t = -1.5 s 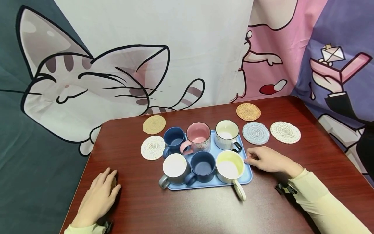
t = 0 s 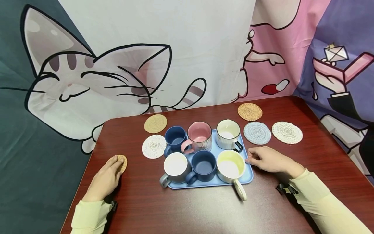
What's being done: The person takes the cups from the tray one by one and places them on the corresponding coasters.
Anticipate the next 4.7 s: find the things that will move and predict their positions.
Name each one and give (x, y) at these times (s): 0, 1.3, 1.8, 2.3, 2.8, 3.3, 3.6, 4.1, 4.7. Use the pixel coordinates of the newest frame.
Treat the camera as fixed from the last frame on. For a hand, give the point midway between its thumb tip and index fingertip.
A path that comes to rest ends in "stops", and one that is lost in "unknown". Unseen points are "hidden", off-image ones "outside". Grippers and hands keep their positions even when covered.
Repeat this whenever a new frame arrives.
orange woven round coaster: (119, 164) (130, 150) (130, 151) (125, 152) stops
left hand: (120, 168) (134, 150) (133, 150) (134, 147) (144, 145) (161, 147) (165, 150) (167, 152) (163, 153)

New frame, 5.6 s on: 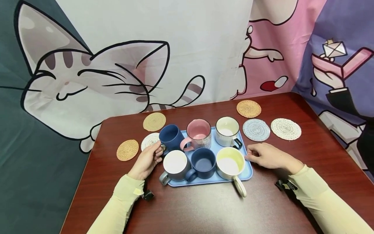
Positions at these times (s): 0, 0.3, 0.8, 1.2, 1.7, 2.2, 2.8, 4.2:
tall dark blue mug: (171, 137) (173, 137) (168, 128) (160, 117) (153, 113) (150, 114) stops
left hand: (158, 147) (159, 145) (152, 135) (147, 125) (143, 120) (142, 121) (135, 123) (161, 177)

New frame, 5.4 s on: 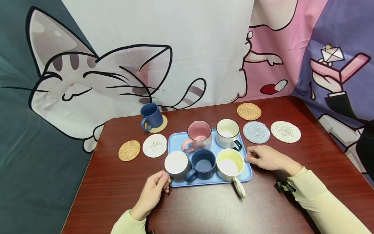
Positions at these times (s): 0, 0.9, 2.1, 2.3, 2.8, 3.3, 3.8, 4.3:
gray mug with white interior: (178, 166) (175, 164) (127, 143) (125, 142) stops
left hand: (168, 180) (159, 173) (113, 156) (112, 155) (113, 157) (114, 155) (113, 155) (102, 157)

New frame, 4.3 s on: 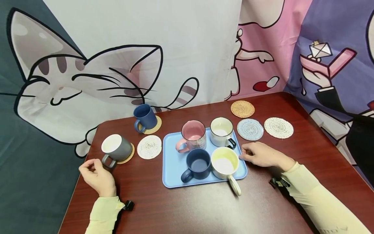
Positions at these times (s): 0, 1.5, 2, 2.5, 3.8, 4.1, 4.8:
pink patterned mug: (193, 135) (193, 135) (193, 133) (188, 133) (142, 138) stops
left hand: (94, 161) (183, 142) (183, 143) (176, 142) (129, 150) (129, 150) (131, 148)

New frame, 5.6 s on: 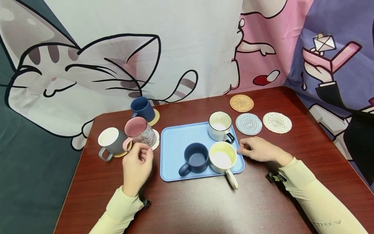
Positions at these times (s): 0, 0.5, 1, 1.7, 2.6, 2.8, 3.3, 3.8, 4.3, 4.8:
white mug with black rim and handle: (220, 125) (220, 125) (220, 125) (220, 125) (220, 126) (220, 125) (221, 124) (228, 114) (237, 100) (244, 94)
left hand: (147, 150) (161, 156) (161, 161) stops

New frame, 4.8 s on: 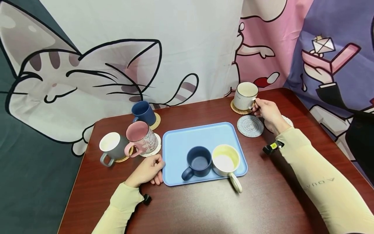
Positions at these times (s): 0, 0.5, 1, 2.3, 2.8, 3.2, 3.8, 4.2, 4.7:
right hand: (255, 103) (255, 103) (254, 103) (254, 153) (240, 182) (236, 187) (236, 186) (238, 183) (244, 178)

